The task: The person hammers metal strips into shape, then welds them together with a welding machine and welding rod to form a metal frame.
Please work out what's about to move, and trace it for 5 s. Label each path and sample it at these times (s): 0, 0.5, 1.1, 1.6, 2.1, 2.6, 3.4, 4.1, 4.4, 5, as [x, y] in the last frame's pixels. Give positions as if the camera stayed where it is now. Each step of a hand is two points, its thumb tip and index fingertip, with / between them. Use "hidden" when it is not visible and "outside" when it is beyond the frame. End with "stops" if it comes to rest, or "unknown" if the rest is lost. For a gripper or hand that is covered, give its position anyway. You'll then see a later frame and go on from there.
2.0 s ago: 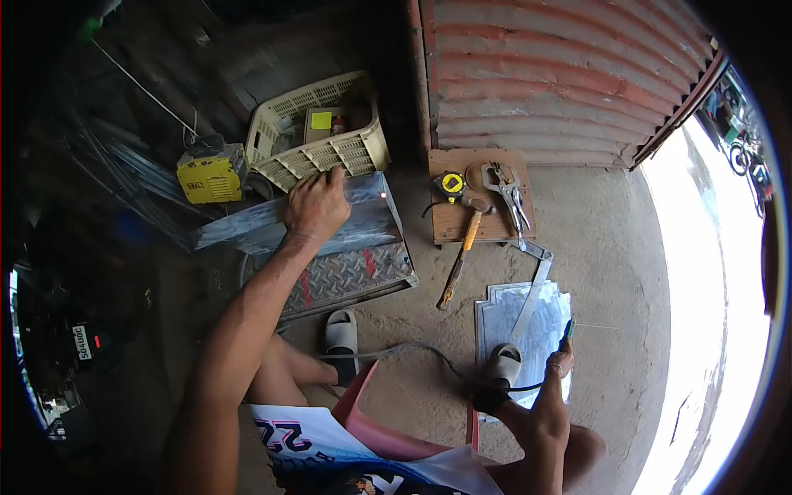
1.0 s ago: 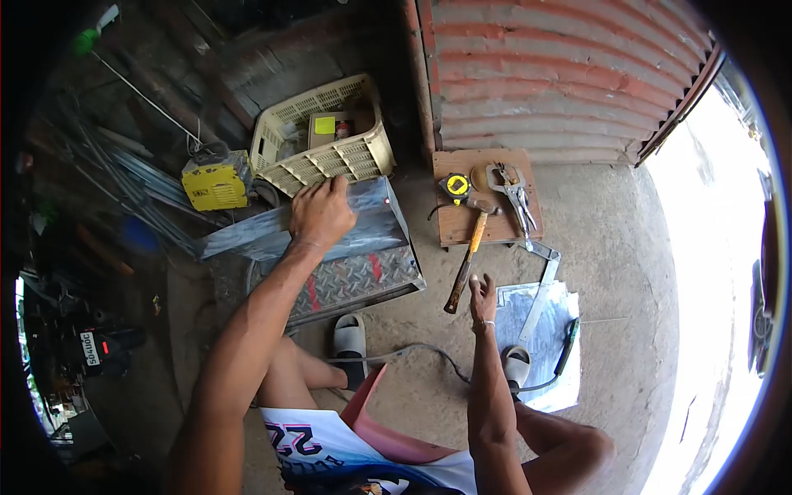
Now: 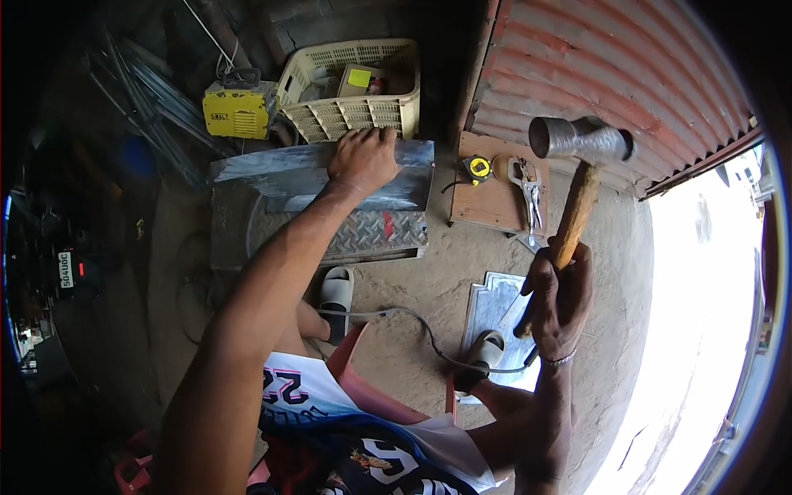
folded galvanized sheet metal piece: [386, 188] [386, 190] [388, 189] [393, 179] [393, 179] [391, 183] [373, 180] stops
ball-peen hammer with orange handle: [569, 229] [496, 197] [476, 199] [494, 180] [494, 168] [491, 188] [540, 220] [518, 195] [495, 195] [469, 241]
left hand: [397, 161]/[386, 138] [398, 162]/[388, 138] [399, 164]/[388, 137] [394, 166]/[389, 135] [393, 164]/[389, 138] [394, 165]/[387, 138] [362, 171]/[364, 151] [353, 175]/[361, 154] stops
right hand: [545, 259]/[550, 241] [494, 240]/[511, 183] [482, 240]/[485, 189] [496, 222]/[507, 162] [500, 213]/[520, 154] [494, 224]/[507, 168] [530, 264]/[553, 215] [511, 249]/[533, 193] [488, 240]/[506, 187] [469, 239]/[485, 206]

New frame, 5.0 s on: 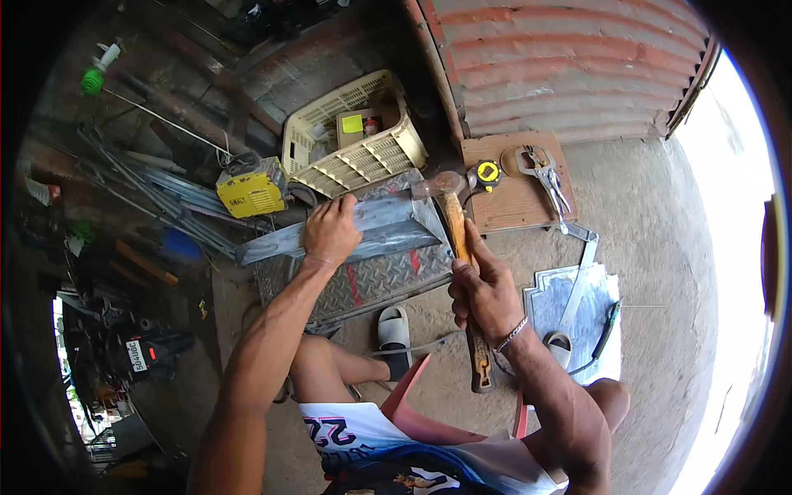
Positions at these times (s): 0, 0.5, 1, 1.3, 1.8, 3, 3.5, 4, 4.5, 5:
ball-peen hammer with orange handle: [464, 262] [480, 256] [457, 262] [479, 252] [460, 216] [453, 263] [438, 228] [443, 225] [449, 235] [457, 203]
left hand: [353, 226]/[349, 204] [350, 221]/[347, 201] [347, 221]/[342, 200] [347, 217]/[343, 199] [342, 211]/[341, 196] stops
right hand: [461, 261]/[475, 220] [475, 255]/[494, 220] [450, 266]/[470, 224] [466, 258]/[483, 213] [466, 261]/[464, 201] [449, 262]/[464, 221] [461, 276]/[439, 218] [466, 273]/[449, 213] [469, 278]/[451, 222] [463, 243]/[464, 185]

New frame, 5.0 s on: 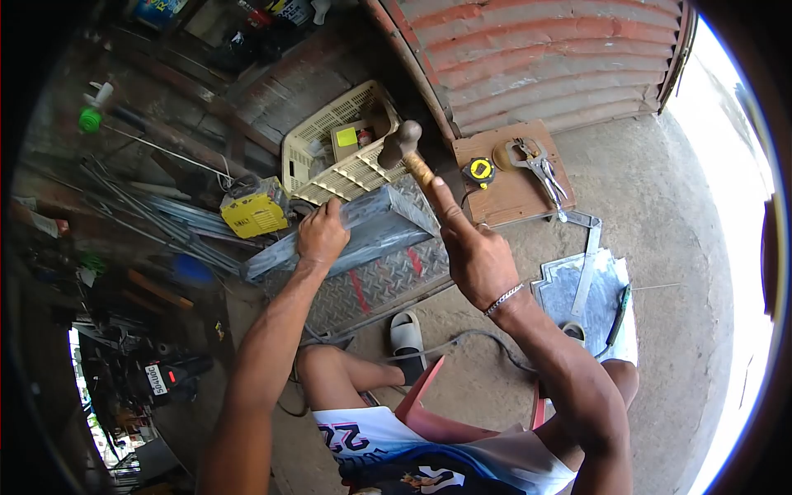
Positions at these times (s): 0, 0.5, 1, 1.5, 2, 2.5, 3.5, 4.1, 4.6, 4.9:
folded galvanized sheet metal piece: [358, 235] [357, 235] [374, 263] [356, 266] [315, 287] [319, 288] [348, 260] [352, 258] [358, 254] [363, 249]
ball-peen hammer with orange handle: [439, 200] [444, 218] [529, 288] [546, 316] [562, 282] [557, 284] [552, 304] [490, 322] [408, 329] [404, 314]
left hand: [340, 220]/[334, 207] [343, 219]/[334, 206] [355, 272]/[351, 254] [305, 280]/[306, 260] [269, 293]/[258, 283] [268, 296]/[258, 280] [327, 254]/[333, 236] [333, 260]/[337, 238] [347, 259]/[339, 239] [342, 256]/[337, 239]
right hand: [450, 239]/[442, 182] [451, 251]/[444, 197] [519, 290]/[520, 249] [540, 313]/[537, 281] [554, 284]/[555, 246] [550, 284]/[551, 248] [548, 318]/[554, 270] [510, 370]/[504, 313] [435, 370]/[408, 327] [431, 354]/[403, 306]

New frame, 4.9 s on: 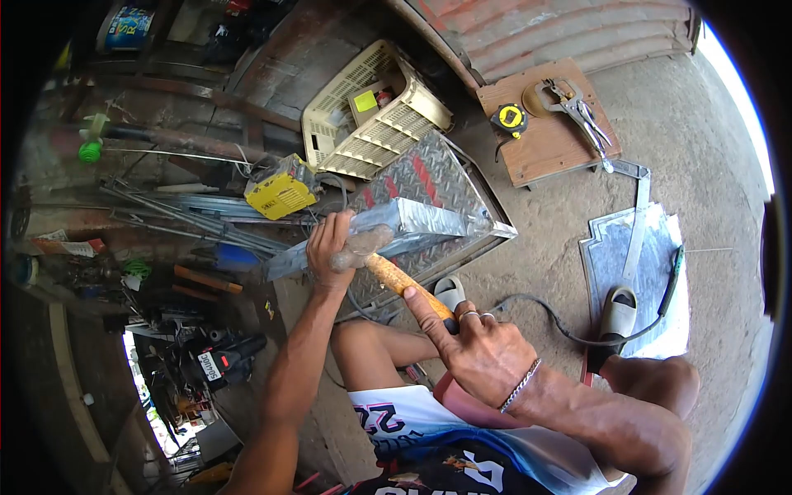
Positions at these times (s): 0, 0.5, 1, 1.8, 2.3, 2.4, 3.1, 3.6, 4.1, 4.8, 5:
folded galvanized sheet metal piece: [381, 220] [398, 207] [352, 225] [386, 218] [390, 222] [395, 201] [393, 203] [396, 203] [406, 200] [393, 219] [393, 221]
ball-peen hammer with orange handle: [418, 297] [436, 278] [541, 210] [591, 243] [518, 276] [474, 298] [456, 280] [453, 283] [454, 279] [521, 292] [513, 297]
left hand: [359, 230]/[351, 213] [353, 231]/[350, 209] [300, 223]/[297, 193] [355, 217]/[359, 190] [380, 215]/[366, 199] [383, 215]/[367, 204] [380, 216]/[368, 208] [376, 219]/[367, 207] [375, 222]/[367, 206] stops
right hand: [454, 342]/[414, 291] [472, 337]/[447, 270] [520, 257]/[531, 180] [576, 274]/[594, 205] [531, 332]/[533, 261] [513, 355]/[494, 296] [488, 346]/[460, 279] [478, 357]/[450, 292] [481, 354]/[461, 277] [517, 324]/[524, 259] [514, 312]/[524, 258]

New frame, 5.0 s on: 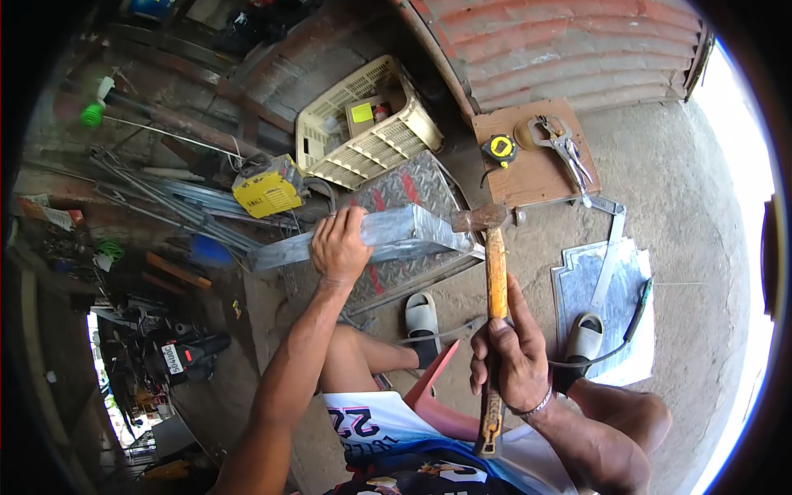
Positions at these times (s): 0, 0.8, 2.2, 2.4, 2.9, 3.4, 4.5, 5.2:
ball-peen hammer with orange handle: [497, 309] [528, 304] [518, 287] stops
green electrode holder with welding rod: [640, 309] [640, 309] [641, 303] [673, 292] [689, 271] [641, 374] [583, 425] [583, 427]
left hand: [364, 237]/[361, 216] [361, 230]/[360, 212] stops
right hand: [498, 322]/[508, 276] [522, 296]/[525, 281] [628, 320]/[639, 319] [655, 298]/[658, 306] [672, 309]/[679, 280] [629, 426]/[662, 367] [574, 458]/[608, 413] [575, 459]/[607, 413]

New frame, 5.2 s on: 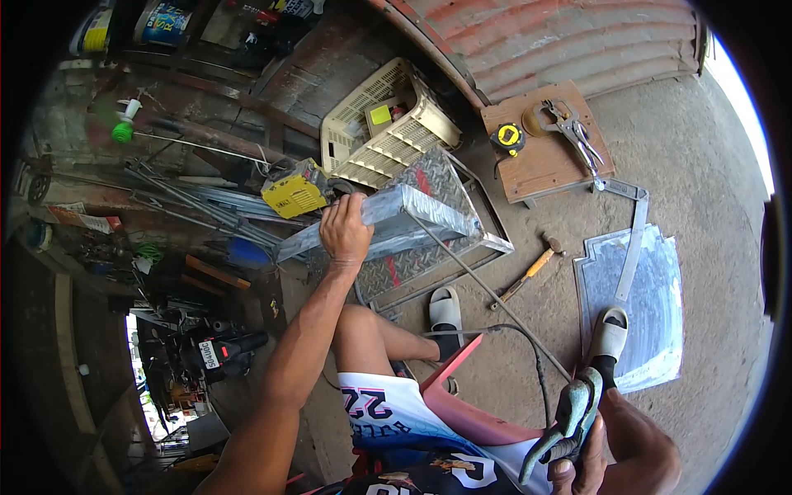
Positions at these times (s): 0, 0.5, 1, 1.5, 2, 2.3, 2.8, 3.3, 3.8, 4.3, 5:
green electrode holder with welding rod: [573, 423] [576, 421] [586, 431] [576, 421] [562, 420] [561, 420] [572, 423] [564, 422] [580, 422] [575, 419] [646, 387]
right hand: [561, 460]/[600, 410] [557, 458]/[595, 411] [567, 470]/[603, 415] [562, 464]/[603, 414] [559, 460]/[595, 412] [557, 460]/[596, 412] [558, 463]/[598, 413] [558, 463]/[603, 413] [562, 462]/[607, 410] [563, 467]/[591, 415] [631, 424]/[669, 385]

